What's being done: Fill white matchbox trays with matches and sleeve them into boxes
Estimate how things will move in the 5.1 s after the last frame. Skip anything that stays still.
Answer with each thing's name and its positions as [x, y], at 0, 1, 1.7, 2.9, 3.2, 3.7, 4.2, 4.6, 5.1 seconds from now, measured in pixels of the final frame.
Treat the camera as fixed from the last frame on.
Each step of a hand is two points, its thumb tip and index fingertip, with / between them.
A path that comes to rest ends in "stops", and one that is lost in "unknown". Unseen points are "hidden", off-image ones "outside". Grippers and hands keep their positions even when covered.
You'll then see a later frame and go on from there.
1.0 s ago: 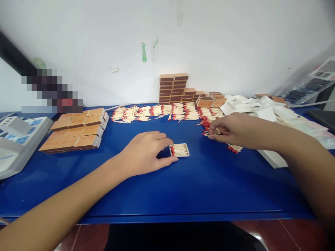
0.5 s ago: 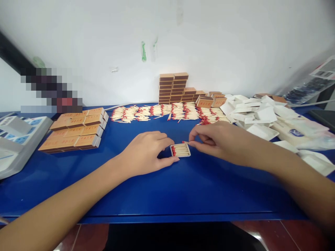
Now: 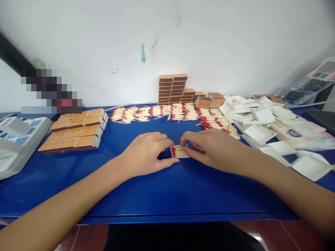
white matchbox tray with matches: [180, 151] [179, 152] [178, 150] [176, 149] [176, 150] [176, 149] [173, 143] [172, 138] [171, 136]
orange matchbox sleeve: [204, 102] [204, 102] [204, 102] [205, 101] [205, 101] [206, 104] [205, 107] [190, 133] [189, 132]
left hand: [178, 160]/[172, 150] [177, 160]/[171, 150] [174, 157]/[170, 148] [172, 158]/[168, 148] [173, 157]/[168, 148] [172, 158]/[169, 148] [169, 151]/[165, 143] [168, 146]/[165, 139] [168, 144]/[165, 138]
right hand: [185, 147]/[185, 149] [189, 153]/[181, 161] [192, 142]/[181, 146] [208, 105]/[205, 97] [208, 105]/[206, 102] [202, 108]/[202, 100] [199, 114]/[198, 105] [187, 143]/[183, 133] [186, 141]/[182, 132]

